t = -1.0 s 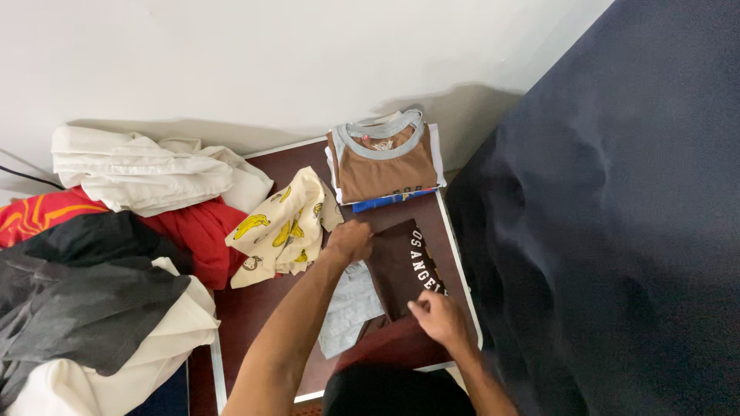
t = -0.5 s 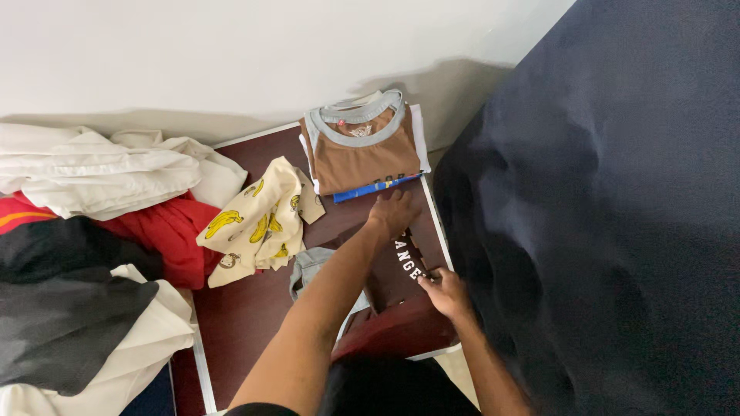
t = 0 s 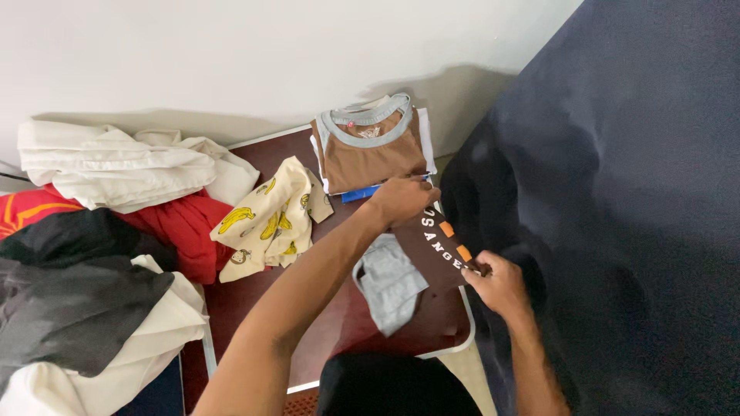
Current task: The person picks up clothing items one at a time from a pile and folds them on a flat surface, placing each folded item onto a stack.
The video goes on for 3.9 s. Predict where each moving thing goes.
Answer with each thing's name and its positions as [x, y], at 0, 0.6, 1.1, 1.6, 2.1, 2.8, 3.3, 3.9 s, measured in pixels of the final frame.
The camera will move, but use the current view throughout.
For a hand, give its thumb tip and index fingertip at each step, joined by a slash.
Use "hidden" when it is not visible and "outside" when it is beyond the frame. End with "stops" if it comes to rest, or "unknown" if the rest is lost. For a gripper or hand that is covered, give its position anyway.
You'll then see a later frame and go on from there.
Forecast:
dark brown printed T-shirt with grey trim: [416, 255] [413, 274] [411, 274] [384, 296] [390, 302] stops
left hand: [422, 206]/[426, 200] [362, 260]/[367, 248] [379, 278]/[390, 286] [333, 268]/[350, 269] [343, 290]/[345, 301] [352, 314]/[352, 292] [357, 315]/[354, 293] [362, 309]/[361, 293]
right hand: [462, 272]/[472, 272] [398, 329]/[407, 319] [425, 278]/[434, 256] [403, 333]/[383, 316] [421, 273]/[434, 255] [382, 307]/[401, 269] [369, 331]/[394, 281] [374, 329]/[398, 280]

